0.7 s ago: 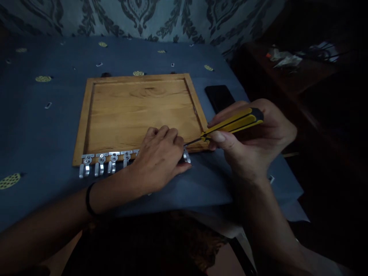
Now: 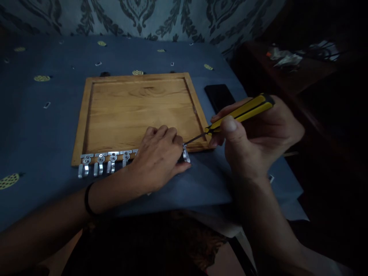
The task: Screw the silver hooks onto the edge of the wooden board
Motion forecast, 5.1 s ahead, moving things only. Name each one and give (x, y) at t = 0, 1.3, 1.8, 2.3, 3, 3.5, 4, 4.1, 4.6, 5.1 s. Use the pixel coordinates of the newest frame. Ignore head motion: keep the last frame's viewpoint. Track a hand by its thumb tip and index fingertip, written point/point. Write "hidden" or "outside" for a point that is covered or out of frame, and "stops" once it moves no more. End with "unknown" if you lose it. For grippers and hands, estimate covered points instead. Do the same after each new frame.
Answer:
yellow and black screwdriver: (227, 121) (223, 125) (222, 128) (225, 127) (227, 125) (222, 129) (224, 126) (224, 126) (230, 123) (226, 125)
right hand: (214, 116)/(219, 116) (211, 129)/(212, 115) (204, 131)/(209, 123) (212, 128)/(214, 123) (216, 121)/(213, 123) (208, 127)/(205, 120) (197, 126)/(215, 129) (196, 125)/(215, 128) (219, 116)/(220, 119) (205, 123)/(212, 122)

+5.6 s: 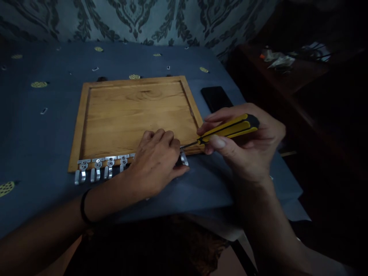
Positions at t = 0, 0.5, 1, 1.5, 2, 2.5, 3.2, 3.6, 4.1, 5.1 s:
yellow and black screwdriver: (220, 133) (215, 131) (215, 128) (228, 124) (220, 125) (263, 103) (221, 142) (216, 143) stops
right hand: (200, 136)/(205, 120) (192, 140)/(204, 128) (192, 132)/(208, 130) (217, 119)/(217, 120) (205, 121)/(210, 125) (281, 90)/(274, 91) (218, 143)/(218, 138) (217, 145)/(215, 142) (198, 155)/(190, 148) (190, 160)/(180, 153)

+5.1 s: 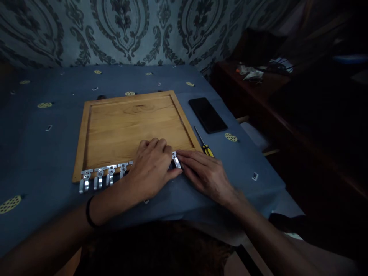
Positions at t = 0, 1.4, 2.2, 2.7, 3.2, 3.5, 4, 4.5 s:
left hand: (179, 167)/(168, 157) (82, 128)/(87, 127) (64, 101)/(59, 97) (78, 94)/(73, 89) (83, 100)/(79, 95) (85, 102)/(82, 97) (82, 96)/(74, 104) (167, 146)/(168, 149)

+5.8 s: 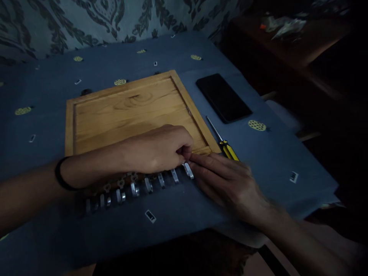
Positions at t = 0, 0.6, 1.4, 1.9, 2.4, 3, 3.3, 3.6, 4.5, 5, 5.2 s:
left hand: (177, 158)/(181, 166) (178, 160)/(181, 166) (179, 159)/(181, 165) (180, 157)/(178, 165) (181, 158)/(183, 165) (182, 160)/(181, 163) (184, 159)/(181, 165) (188, 159)/(178, 165) (187, 159)/(178, 165) (183, 173)/(170, 160) (188, 183)/(171, 162)

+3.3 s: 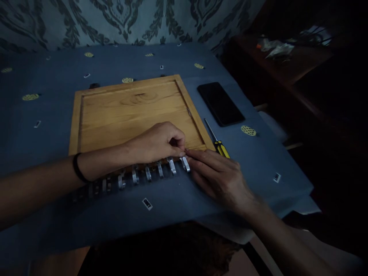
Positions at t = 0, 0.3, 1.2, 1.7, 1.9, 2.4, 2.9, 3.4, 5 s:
left hand: (183, 154)/(179, 158) (186, 153)/(177, 157) (185, 153)/(177, 157) (181, 165)/(170, 153) (184, 175)/(170, 156) (188, 170)/(174, 155) (188, 167)/(176, 159) (188, 170)/(175, 162) (187, 170)/(178, 161)
right hand: (190, 166)/(183, 162) (190, 165)/(182, 161) (191, 165)/(178, 160) (190, 166)/(181, 163) (190, 166)/(182, 162) (190, 167)/(183, 162) (190, 167)/(181, 163) (211, 155)/(225, 133) unknown

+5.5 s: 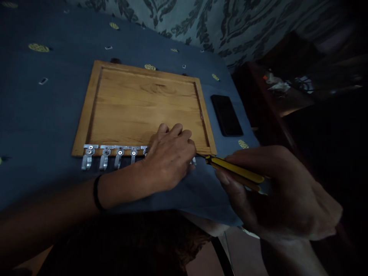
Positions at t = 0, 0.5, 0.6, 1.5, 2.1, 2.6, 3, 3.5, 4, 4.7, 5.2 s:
yellow and black screwdriver: (228, 166) (260, 153) (253, 153) (244, 151) (244, 150) (247, 154) (246, 151) (251, 152) (245, 127) (249, 130) (252, 132)
right hand: (212, 168)/(217, 164) (261, 142)/(264, 155) (260, 141)/(262, 154) (264, 139)/(254, 153) (265, 139)/(254, 150) (267, 142)/(255, 153) (265, 140)/(256, 151) (262, 142)/(258, 145) (241, 127)/(236, 114) (254, 125)/(239, 114) (263, 127)/(244, 114)

